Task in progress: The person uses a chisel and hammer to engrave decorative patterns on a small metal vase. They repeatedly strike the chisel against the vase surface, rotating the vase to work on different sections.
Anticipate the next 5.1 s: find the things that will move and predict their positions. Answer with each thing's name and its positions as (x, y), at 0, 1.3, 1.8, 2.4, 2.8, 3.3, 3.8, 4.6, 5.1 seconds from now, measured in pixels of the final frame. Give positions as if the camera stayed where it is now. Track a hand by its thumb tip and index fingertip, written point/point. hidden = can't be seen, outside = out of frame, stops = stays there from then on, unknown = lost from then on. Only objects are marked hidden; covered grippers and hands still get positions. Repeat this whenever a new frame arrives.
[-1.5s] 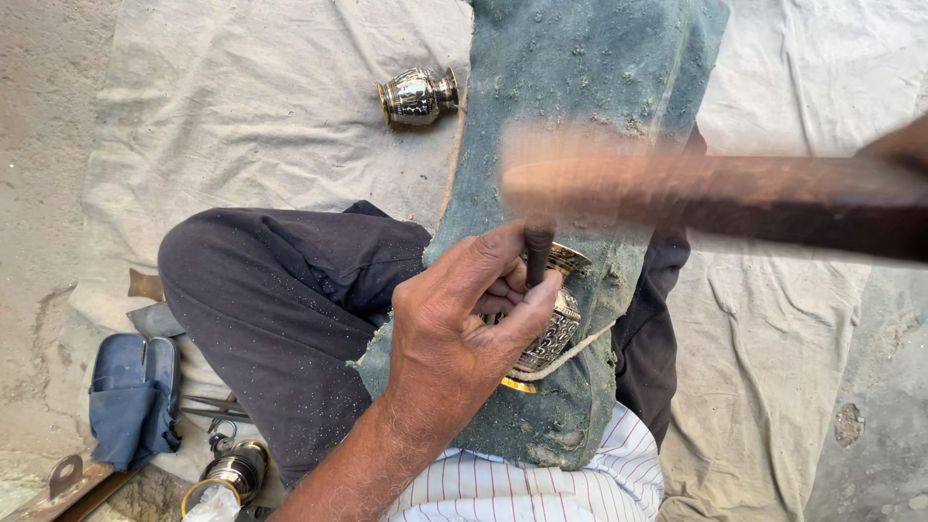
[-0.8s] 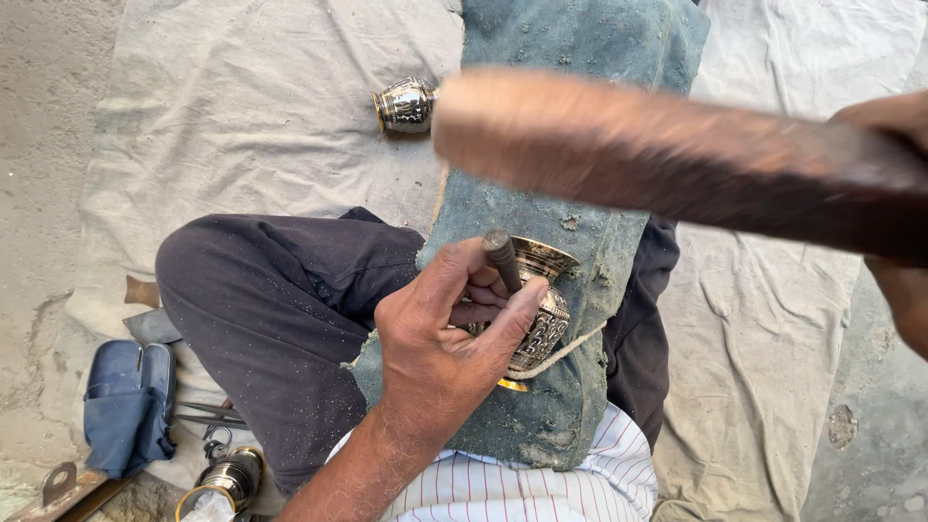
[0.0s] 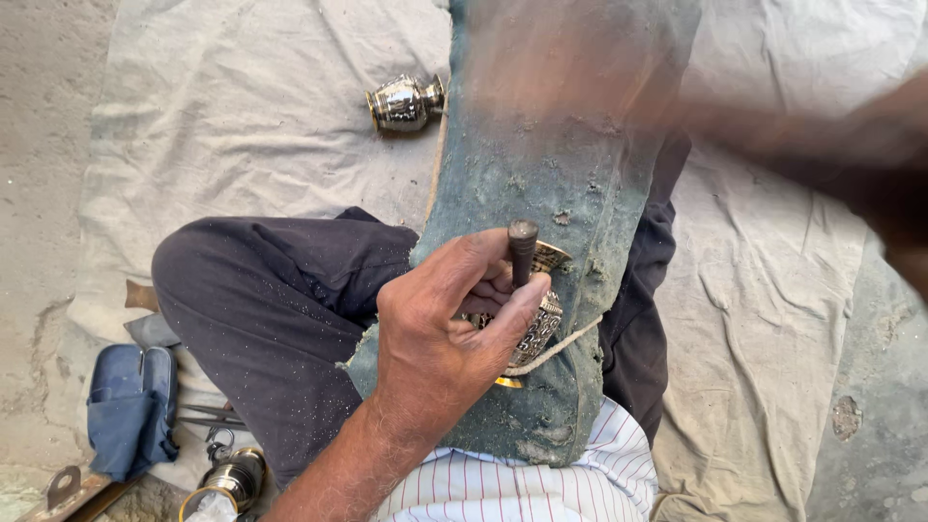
wooden mallet stick: (725, 116) (909, 336) (805, 431) (913, 379) (797, 377) (908, 356) (917, 334) outside outside
dark metal chisel: (521, 255) (580, 320) (604, 365) (601, 328) (605, 345) (609, 330) (601, 320) (596, 321) (591, 320)
left hand: (546, 289)/(524, 253) (554, 358)/(595, 300) (562, 372)/(621, 347) (568, 347)/(614, 304) (570, 364)/(632, 321) (568, 356)/(627, 308) (569, 356)/(618, 298) (564, 356)/(613, 296) (563, 353)/(610, 288)
right hand: (786, 217)/(808, 164) (772, 432)/(806, 388) (752, 465)/(780, 436) (802, 436)/(825, 420) (793, 412)/(829, 390) (795, 400)/(817, 405) (810, 393)/(829, 382) (847, 382)/(856, 386) (857, 375)/(876, 374)

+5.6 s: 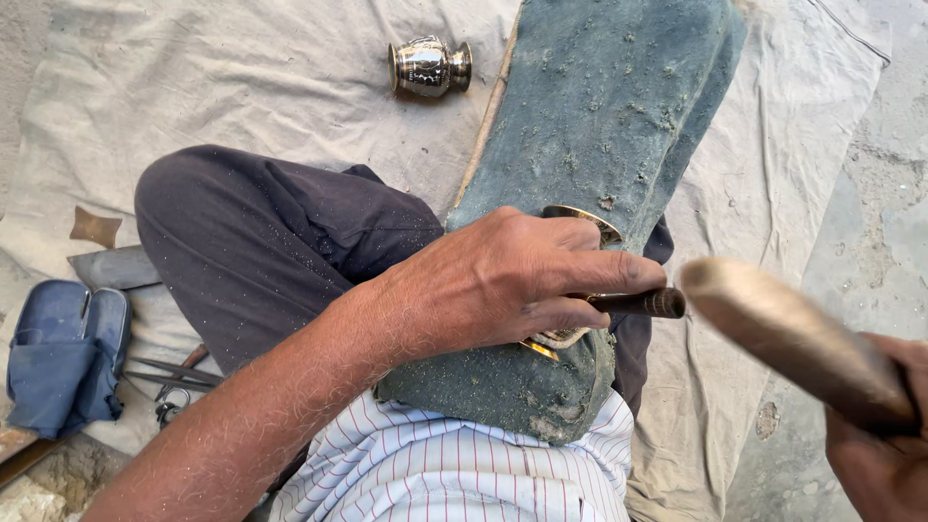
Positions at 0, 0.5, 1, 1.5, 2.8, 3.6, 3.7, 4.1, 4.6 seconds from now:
wooden mallet stick: (800, 348) (907, 380) (846, 311) (801, 336) (765, 276) (740, 290) (769, 258) (749, 268) (835, 216)
dark metal chisel: (635, 303) (640, 300) (644, 285) (645, 291) (602, 262) (606, 265) (610, 258) stops
left hand: (599, 329)/(662, 273) (610, 327)/(665, 272) (613, 320)/(656, 259) (612, 323)/(658, 267) (599, 298)/(607, 242) (603, 297)/(613, 238) (603, 299)/(618, 238) (601, 297)/(624, 235) (596, 295)/(620, 239)
right hand: (821, 387)/(829, 388) (817, 382)/(851, 366) (832, 400)/(822, 367) (835, 396)/(832, 369) (849, 338)/(855, 307) (814, 341)/(817, 324) (814, 346)/(816, 330) (805, 352)/(807, 332) (798, 357)/(802, 335)

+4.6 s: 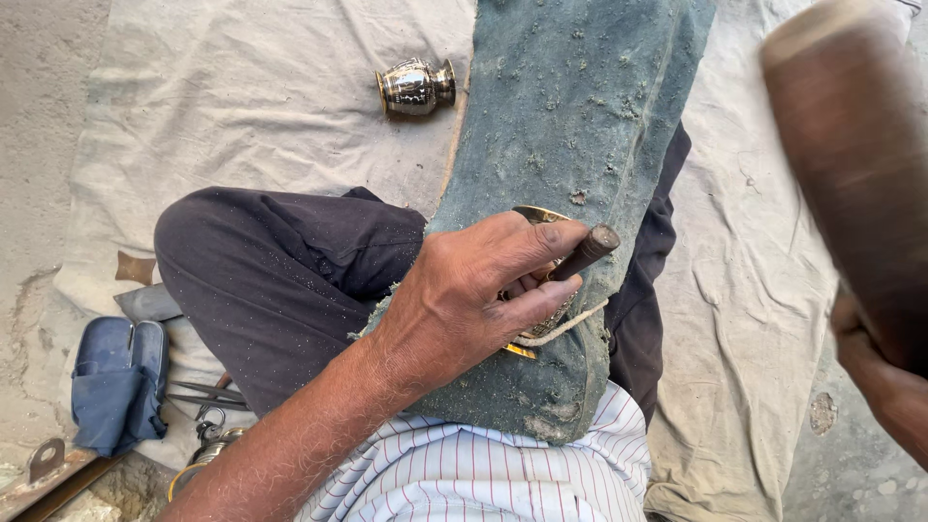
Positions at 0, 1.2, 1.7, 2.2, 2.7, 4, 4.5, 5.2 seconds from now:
wooden mallet stick: (863, 181) (769, 257) (763, 192) (744, 207) (780, 169) (716, 221) (885, 127) (869, 117)
dark metal chisel: (583, 254) (583, 263) (530, 234) (565, 227) (569, 228) (553, 228) (552, 226) (542, 227)
left hand: (569, 290)/(585, 232) (575, 289)/(587, 242) (555, 269)/(533, 234) (569, 275)/(565, 209) (573, 274)/(568, 210) (565, 269)/(555, 209) (561, 267)/(550, 208) (555, 263)/(546, 208)
right hand: (838, 339)/(841, 315) (824, 329)/(820, 286) (826, 278)/(845, 230) (830, 285)/(837, 225) (818, 290)/(826, 254) (806, 269)/(819, 264) (811, 246)/(823, 201) (818, 254)/(818, 195)

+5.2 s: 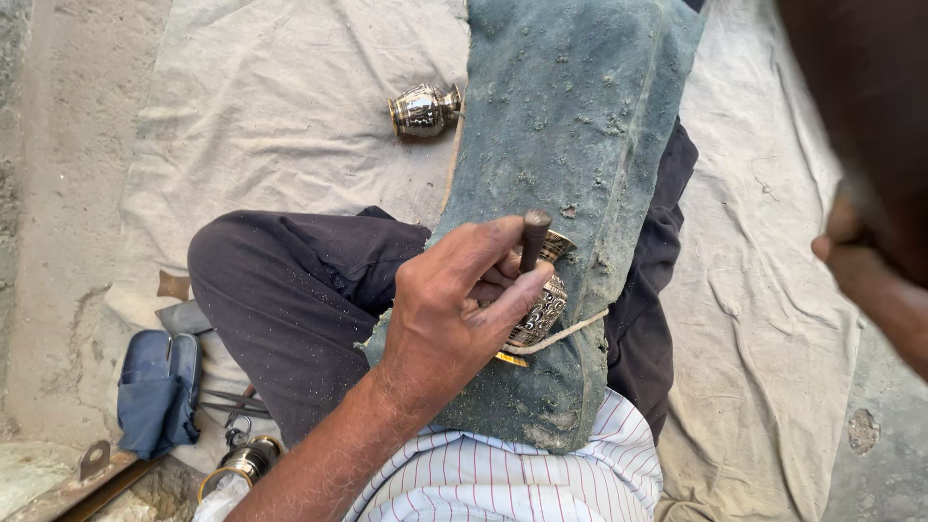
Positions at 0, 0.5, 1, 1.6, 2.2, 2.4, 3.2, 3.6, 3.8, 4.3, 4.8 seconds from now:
wooden mallet stick: (870, 123) (685, 221) (753, 133) (691, 197) (919, 170) (686, 208) (778, 156) (887, 240) (893, 332) (876, 204) (719, 300)
dark metal chisel: (532, 242) (523, 250) (524, 248) (526, 250) (533, 253) (535, 246) (566, 257) (554, 270) (560, 268) (586, 277) (599, 290)
left hand: (545, 276)/(535, 224) (542, 275)/(527, 230) (539, 275)/(525, 233) (542, 279)/(527, 241) (550, 282)/(536, 238) (552, 280)/(540, 228) (569, 294)/(562, 241) (563, 306)/(559, 246) (560, 306)/(564, 247) (573, 308)/(584, 255) (569, 320)/(593, 279)
right hand: (826, 262)/(823, 203) (816, 272)/(791, 213) (826, 266)/(780, 204) (806, 252)/(802, 196) (794, 265)/(819, 228) (822, 278)/(806, 212) (770, 275)/(792, 213) (778, 306)/(826, 235) (766, 308)/(802, 255) (743, 360)/(780, 315) (716, 404)/(747, 389)

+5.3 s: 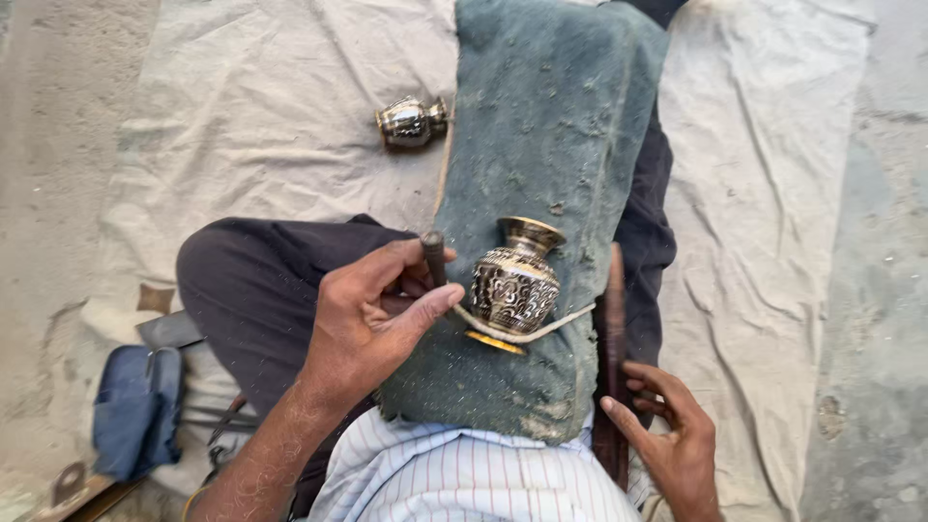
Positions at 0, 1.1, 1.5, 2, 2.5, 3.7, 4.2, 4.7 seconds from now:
wooden mallet stick: (612, 362) (615, 364) (617, 365) (843, 307) (774, 266) (894, 252) outside (816, 317)
dark metal chisel: (435, 261) (470, 251) (493, 249) (534, 257) (553, 271) (566, 282) (568, 286) (572, 292)
left hand: (456, 296)/(448, 254) (482, 286)/(479, 245) (504, 290)/(500, 241) (538, 302)/(540, 232) (550, 309)/(554, 247) (554, 316)/(576, 256) (551, 318)/(582, 259) (553, 324)/(585, 267)
right hand: (611, 402)/(635, 361) (596, 352)/(613, 288) (599, 399)/(635, 327) (724, 412)/(750, 366) (868, 334)/(854, 260) (840, 349)/(851, 279) (873, 356)/(880, 305) (877, 357)/(869, 321)

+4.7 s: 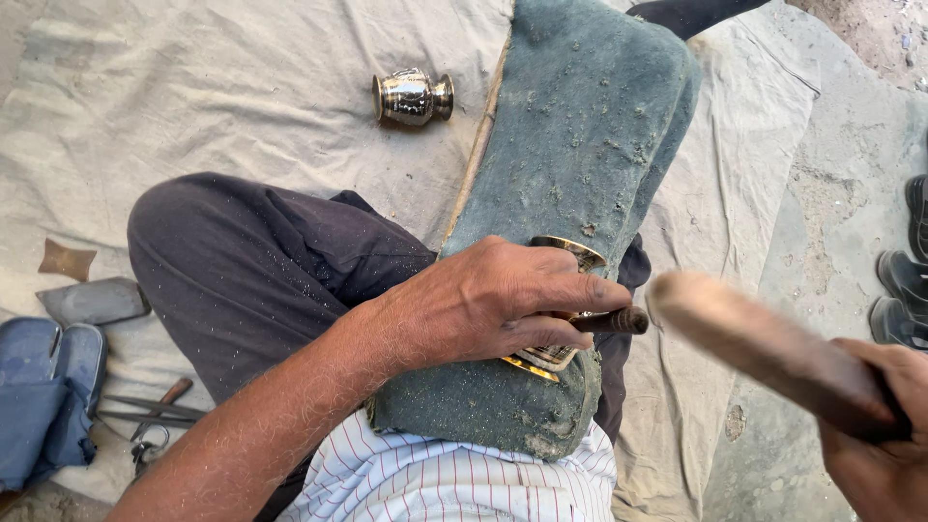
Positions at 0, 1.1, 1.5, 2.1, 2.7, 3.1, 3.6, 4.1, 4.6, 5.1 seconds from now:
wooden mallet stick: (776, 355) (887, 400) (754, 306) (838, 284) (675, 320) (719, 330) (741, 358) (746, 326) (789, 317) (806, 313)
dark metal chisel: (609, 322) (602, 290) (595, 294) (587, 286) (598, 308) (620, 318) (630, 322) (612, 310) stops
left hand: (584, 350)/(627, 299) (590, 329)/(617, 270) (581, 331)/(605, 272) (589, 328)/(593, 275) (587, 335)/(602, 285) (590, 348)/(622, 302) (607, 356)/(641, 301) (586, 341)/(620, 289) (585, 347)/(628, 296) (592, 342)/(622, 293)
right hand: (819, 395)/(822, 366) (816, 378)/(844, 359) (818, 346)/(831, 326) (764, 351)/(774, 331) (752, 383)/(753, 360) (717, 393)/(730, 352) (651, 415)/(669, 386) (713, 395)/(732, 367) (720, 390)/(734, 366) (730, 381)/(749, 364)

